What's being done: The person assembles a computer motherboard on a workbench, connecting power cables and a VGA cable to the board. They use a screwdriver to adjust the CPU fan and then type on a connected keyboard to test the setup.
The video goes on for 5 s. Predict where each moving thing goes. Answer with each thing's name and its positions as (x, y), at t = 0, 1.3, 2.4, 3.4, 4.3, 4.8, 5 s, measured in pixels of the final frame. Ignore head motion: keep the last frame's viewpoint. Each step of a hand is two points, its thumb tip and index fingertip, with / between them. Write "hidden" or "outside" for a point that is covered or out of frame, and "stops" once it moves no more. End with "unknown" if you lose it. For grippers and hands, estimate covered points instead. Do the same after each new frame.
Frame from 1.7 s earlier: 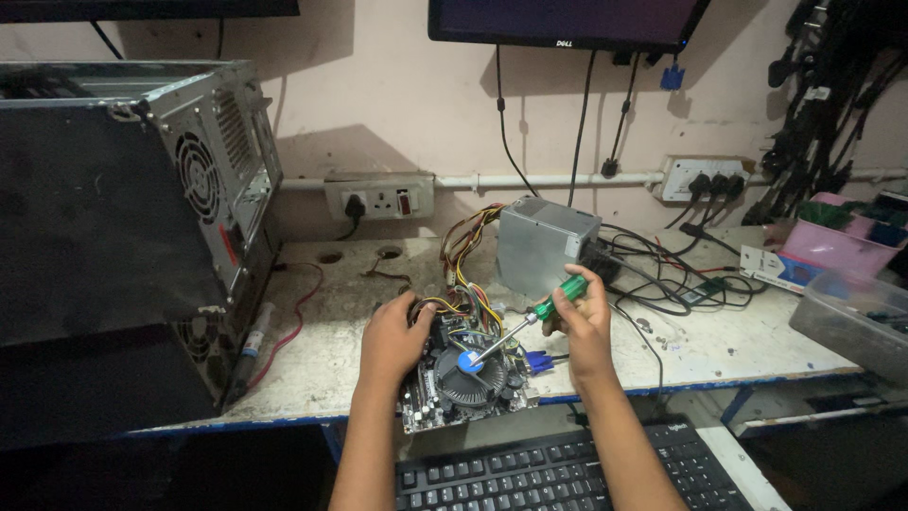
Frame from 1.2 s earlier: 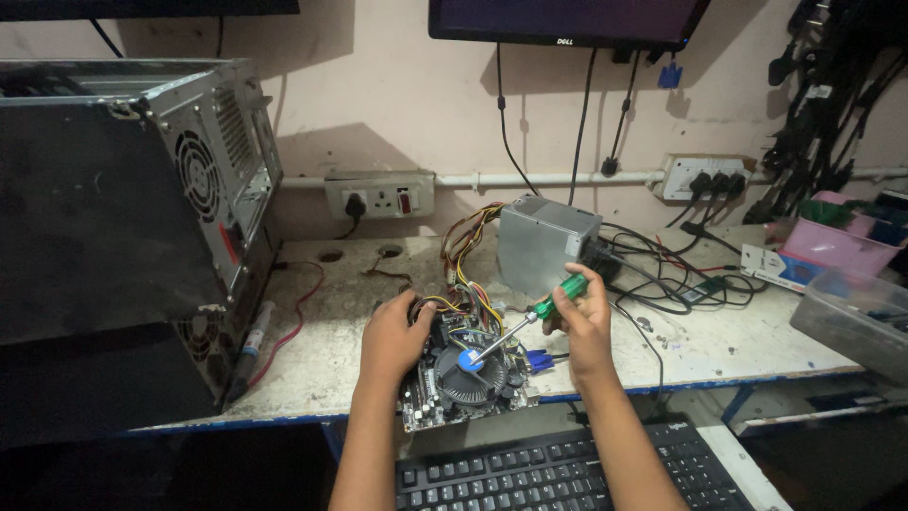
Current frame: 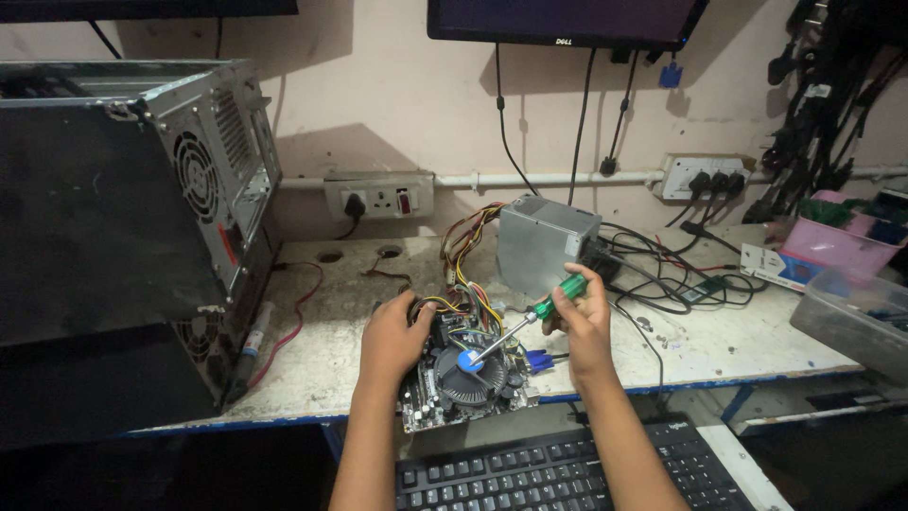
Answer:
green-handled screwdriver: (546, 308) (546, 307) (578, 341) stops
left hand: (432, 305)/(418, 306) (432, 305)/(419, 303) (427, 495)/(422, 475) outside outside outside outside/(460, 499)
right hand: (555, 289)/(565, 267) (555, 290)/(564, 267) (590, 388)/(590, 369) (644, 498)/(637, 472) (624, 495)/(623, 478) (617, 499)/(615, 477) (594, 498)/(595, 466)

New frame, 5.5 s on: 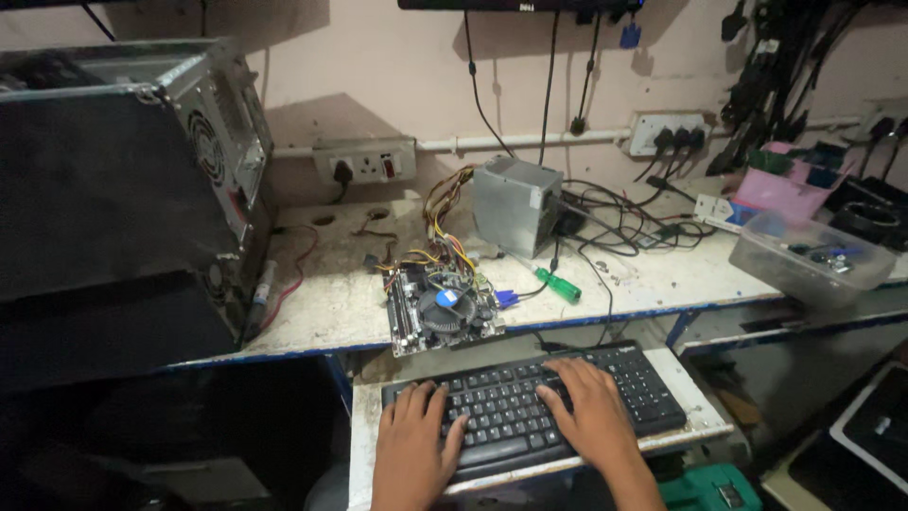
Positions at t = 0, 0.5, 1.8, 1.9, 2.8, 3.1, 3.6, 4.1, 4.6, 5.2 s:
black wired mouse: (570, 223) (570, 223) (570, 223) (570, 223) (583, 226) (582, 232) (590, 234) (592, 237) (670, 263) (667, 259)
thin black USB cable: (627, 233) (627, 233) (627, 233) (642, 228) (518, 261) (559, 315) (646, 328) (665, 333) (745, 234) (698, 252)
left hand: (463, 421)/(442, 388) (460, 422)/(440, 394) (437, 423)/(439, 413) (436, 420)/(438, 410) (510, 396)/(498, 347) (557, 371)/(557, 364) (615, 431)/(637, 402) (653, 413)/(656, 394) (518, 394)/(524, 386) (387, 230)/(382, 212)
right hand: (543, 390)/(551, 364) (543, 391)/(551, 369) (656, 245)/(655, 224) (655, 244)/(650, 235) (548, 250)/(504, 224) (605, 276)/(567, 248) (670, 309)/(684, 267) (668, 273)/(683, 251) (744, 243)/(760, 243) (571, 220)/(598, 179)

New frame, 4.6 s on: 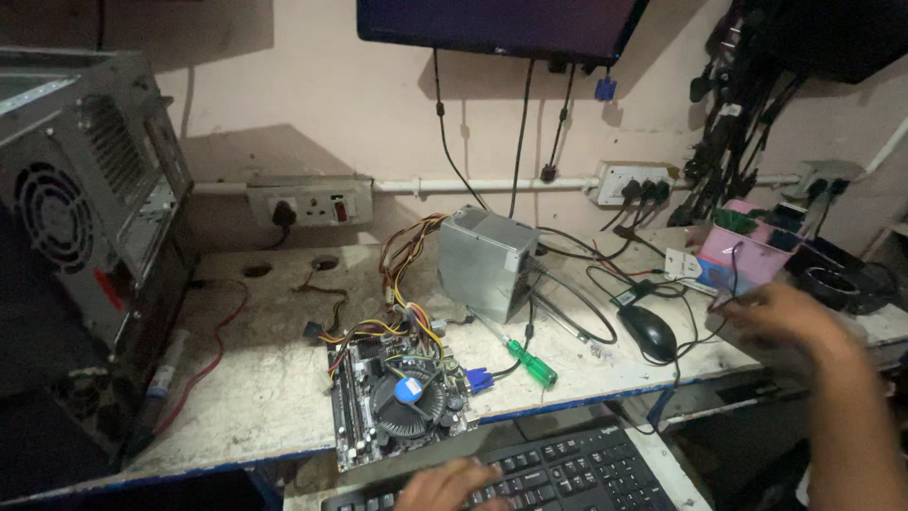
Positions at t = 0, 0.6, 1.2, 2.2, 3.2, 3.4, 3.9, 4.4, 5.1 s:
thin black USB cable: (726, 305) (695, 341) (578, 296) (528, 298) (584, 265) (572, 304) (543, 329) (476, 350) (472, 350)
left hand: outside/(504, 503) (334, 321)/(327, 297) (332, 324)/(332, 316) (331, 329)/(328, 324) (347, 332)/(340, 328) (349, 333)/(341, 329) (351, 339)/(340, 330) (362, 345)/(343, 321) (369, 349)/(352, 333)
right hand: (723, 312)/(736, 310) (552, 298)/(579, 249) (545, 269)/(546, 269) (506, 279)/(493, 266) (597, 271)/(594, 260) (600, 291)/(592, 276) (550, 333)/(540, 323) (473, 361)/(465, 343) (473, 362)/(465, 350)

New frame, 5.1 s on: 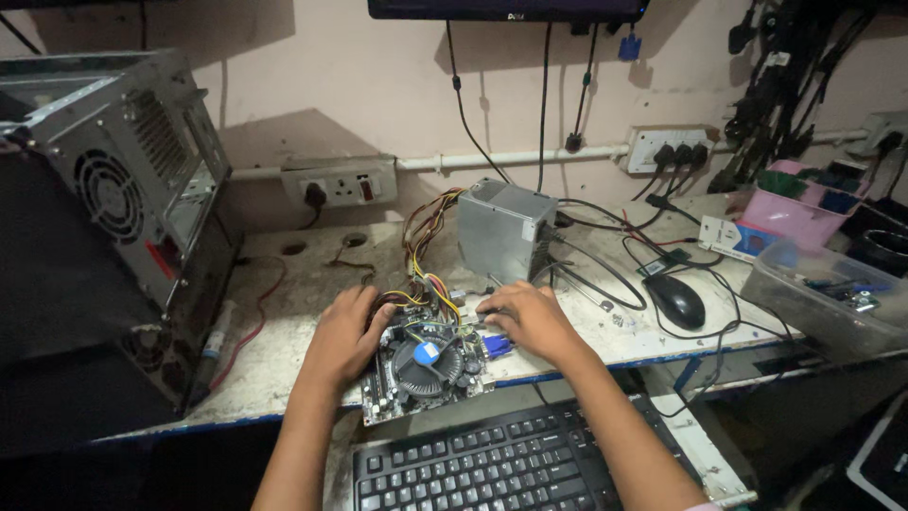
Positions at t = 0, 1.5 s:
left hand: (390, 309)/(376, 296) outside
right hand: (491, 322)/(484, 312) (604, 464)/(589, 441)

